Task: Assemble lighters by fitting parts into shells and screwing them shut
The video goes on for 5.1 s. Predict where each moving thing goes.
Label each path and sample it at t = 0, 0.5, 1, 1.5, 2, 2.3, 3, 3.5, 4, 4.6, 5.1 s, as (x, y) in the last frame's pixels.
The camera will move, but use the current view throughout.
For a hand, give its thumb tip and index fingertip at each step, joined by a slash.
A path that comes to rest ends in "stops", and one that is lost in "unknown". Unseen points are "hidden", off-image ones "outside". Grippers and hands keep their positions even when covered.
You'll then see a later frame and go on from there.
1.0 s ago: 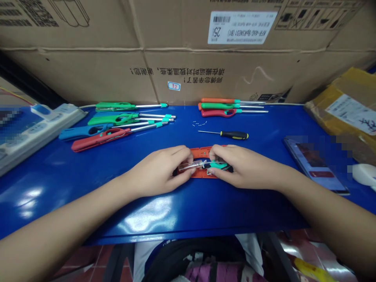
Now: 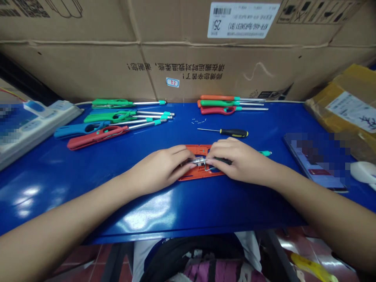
orange lighter shell half (base): (200, 174) (200, 174) (200, 174) (200, 174) (200, 174) (200, 174) (201, 171) (202, 174) (201, 172) (200, 169) (196, 166)
clear gas tank with valve: (197, 161) (197, 162) (197, 164) (192, 160) (189, 160) (195, 161) (192, 155) stops
metal nozzle tube with wires: (261, 154) (265, 153) (264, 153) (250, 156) (236, 158) (228, 160) (236, 159) (237, 159) (238, 152) (239, 152) (237, 159)
left hand: (194, 167)/(194, 165) (192, 165)/(196, 164) (192, 167)/(194, 167) (187, 165)/(189, 165) (187, 166)/(189, 161) (187, 169)/(195, 163) (194, 182)/(193, 170) (189, 181)/(192, 173) (187, 179)/(189, 171) (189, 177)/(192, 164) (187, 174)/(193, 165)
right hand: (207, 162)/(207, 164) (209, 163)/(211, 169) (211, 164)/(210, 170) (215, 162)/(213, 169) (214, 163)/(210, 162) (218, 151)/(214, 151) (225, 162)/(226, 159) (227, 160)/(227, 160) (226, 152)/(224, 150) (230, 153)/(232, 154) (229, 163)/(231, 164)

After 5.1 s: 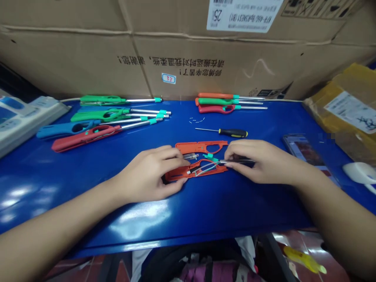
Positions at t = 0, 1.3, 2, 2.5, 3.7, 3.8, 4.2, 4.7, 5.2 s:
teal plastic trigger: (211, 157) (211, 157) (211, 157) (210, 154) (212, 153) (210, 155) (210, 158) (209, 164) (210, 167)
left hand: (185, 177)/(191, 167) (179, 177)/(188, 166) (186, 171)/(187, 162) (189, 167)/(193, 163) (189, 171)/(197, 164) (189, 171)/(197, 164) (189, 169)/(195, 164) (190, 173)/(196, 168) (192, 179)/(195, 173)
right hand: (229, 166)/(230, 166) (229, 167)/(228, 169) (223, 157)/(218, 153) (216, 155)/(216, 155) (210, 156)/(209, 157) (209, 160)/(209, 158) (208, 157)/(205, 158) (209, 162)/(203, 166) (209, 165)/(204, 168)

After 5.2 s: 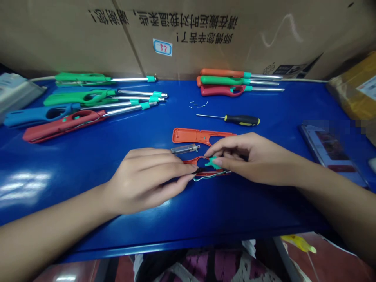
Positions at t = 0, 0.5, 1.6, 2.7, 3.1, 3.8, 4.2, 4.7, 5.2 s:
orange lighter shell half (base): (194, 165) (196, 169) (196, 166) (194, 171) (192, 173) (190, 175) stops
teal plastic trigger: (213, 163) (213, 163) (222, 154) (209, 165) (206, 165) (205, 167) stops
metal nozzle tube with wires: (255, 161) (255, 161) (255, 161) hidden hidden hidden (277, 161) stops
left hand: (191, 178)/(195, 172) (190, 174)/(197, 168) (188, 170)/(194, 163) (193, 170)/(197, 164) (192, 171)/(197, 166) (192, 172)/(200, 165) (187, 181)/(196, 165) (191, 181)/(198, 160) (194, 182)/(200, 165)
right hand: (212, 161)/(207, 163) (212, 161)/(210, 164) (223, 152)/(219, 154) (206, 161)/(206, 161) (204, 163)/(203, 162) (203, 164)/(204, 163) stops

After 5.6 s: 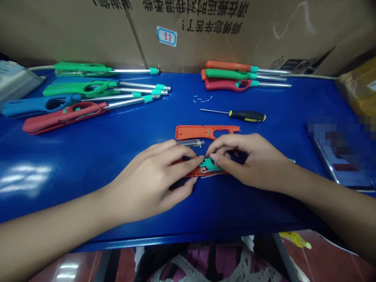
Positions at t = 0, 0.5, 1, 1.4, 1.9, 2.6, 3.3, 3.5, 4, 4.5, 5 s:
orange lighter shell half (base): (196, 172) (198, 170) (198, 171) (198, 172) (197, 171) (198, 171) (192, 159) (193, 159) (197, 159) (198, 158) (195, 160)
teal plastic trigger: (209, 164) (209, 164) (208, 165) (209, 166) (207, 166) (207, 166) (203, 153) stops
metal nozzle tube with wires: (292, 161) (242, 164) hidden hidden hidden hidden (223, 154) (223, 155) (224, 156) (237, 151) (247, 153)
left hand: (195, 178)/(205, 164) (192, 177)/(204, 165) (193, 177)/(204, 165) (194, 177)/(203, 167) (192, 179)/(202, 168) (191, 180)/(204, 166) (187, 165)/(193, 157) (187, 166)/(195, 157) stops
right hand: (213, 160)/(210, 159) (221, 165)/(216, 169) (221, 167)/(218, 172) (218, 170)/(219, 175) (217, 170)/(208, 164) (214, 166)/(211, 158) (223, 157)/(218, 158) (224, 157)/(219, 158) (222, 158)/(214, 158) (238, 151)/(232, 151) (239, 153)/(239, 156)

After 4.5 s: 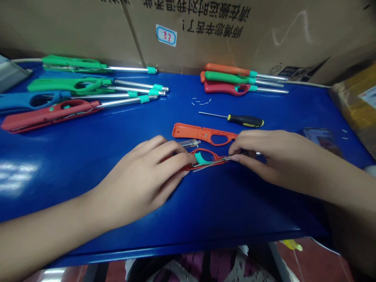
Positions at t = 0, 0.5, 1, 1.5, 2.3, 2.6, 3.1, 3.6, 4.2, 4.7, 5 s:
metal nozzle tube with wires: (235, 157) (245, 159) (238, 158) (231, 155) (227, 158) (227, 158) hidden hidden hidden hidden hidden
right hand: (236, 157)/(230, 157) (237, 159)/(237, 162) (238, 157)/(238, 160) (240, 154)/(240, 158) (234, 156)/(234, 161) (235, 157)/(236, 161) (224, 168)/(215, 166) (221, 169)/(212, 167) (219, 169)/(210, 167) (224, 174)/(220, 174) (224, 178)/(222, 177)

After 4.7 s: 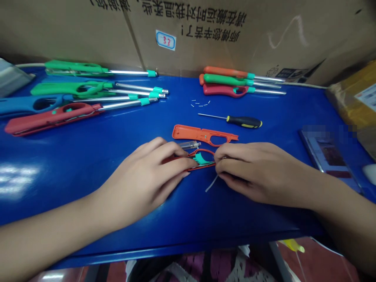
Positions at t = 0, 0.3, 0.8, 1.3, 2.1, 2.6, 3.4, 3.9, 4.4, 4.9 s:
orange lighter shell half (base): (196, 164) (197, 164) (197, 164) (196, 164) (196, 164) (197, 164) (198, 165) (191, 168) (188, 169) (189, 171)
clear gas tank with valve: (188, 144) (188, 144) (188, 144) (188, 144) (188, 144) (188, 144) (188, 144) (188, 144) (182, 145) (189, 164)
metal nozzle tube with wires: hidden hidden hidden hidden (273, 153) hidden hidden (283, 152) (283, 158) (287, 162)
left hand: (185, 173)/(199, 166) (185, 174)/(200, 167) (186, 174)/(200, 167) (186, 172)/(195, 168) (186, 173)/(199, 168) (185, 173)/(197, 170) (185, 173)/(196, 170) (190, 172)/(194, 156) (175, 148)/(185, 143) (179, 157)/(173, 171)
right hand: (224, 174)/(219, 175) (224, 178)/(221, 178) (218, 173)/(217, 171) (219, 173)/(208, 167) (216, 176)/(202, 171) (220, 173)/(212, 170) (222, 170)/(220, 169) (220, 174)/(214, 170) stops

